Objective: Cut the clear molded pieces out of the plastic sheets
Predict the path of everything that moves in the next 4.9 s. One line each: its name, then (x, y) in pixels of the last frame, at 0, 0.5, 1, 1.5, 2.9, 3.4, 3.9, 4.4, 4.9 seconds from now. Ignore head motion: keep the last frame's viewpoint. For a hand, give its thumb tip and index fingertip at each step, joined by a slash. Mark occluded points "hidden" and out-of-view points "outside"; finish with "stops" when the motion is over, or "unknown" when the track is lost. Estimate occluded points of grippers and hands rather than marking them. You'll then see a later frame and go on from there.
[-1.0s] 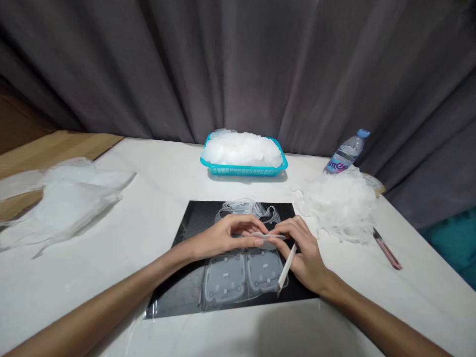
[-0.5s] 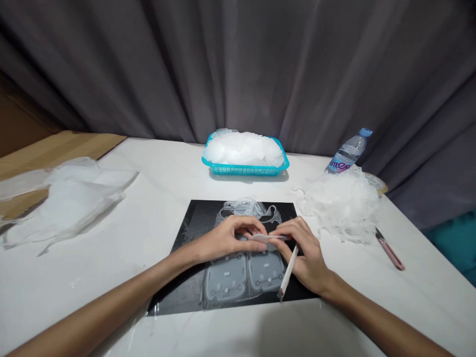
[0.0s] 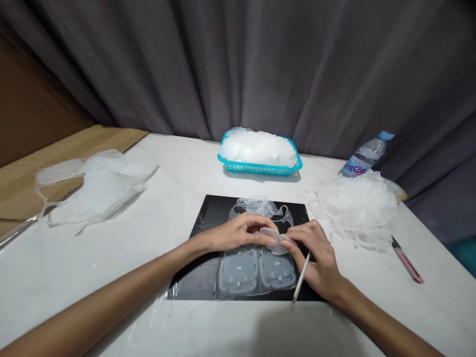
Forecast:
clear molded plastic piece: (276, 241) (274, 232) (269, 221) (268, 225) (271, 231) (278, 228) (274, 238) (280, 239) (278, 203)
white craft knife: (301, 277) (305, 258) (295, 259) (291, 261) (299, 275) (304, 258) (298, 279) (303, 274) (304, 225)
left hand: (277, 245)/(278, 242) (276, 226)/(266, 236) (271, 209)/(268, 217) (251, 189)/(271, 214) (279, 242)/(269, 229) (277, 233)/(271, 227) (272, 239)/(274, 238) (272, 241)/(276, 239) (249, 250)/(251, 220)
right hand: (287, 241)/(284, 241) (289, 230)/(287, 234) (284, 234)/(281, 211) (282, 236)/(275, 219) (289, 240)/(280, 232) (296, 227)/(293, 231) (287, 241)/(281, 235) (291, 237)/(289, 242) (293, 197)/(288, 194)

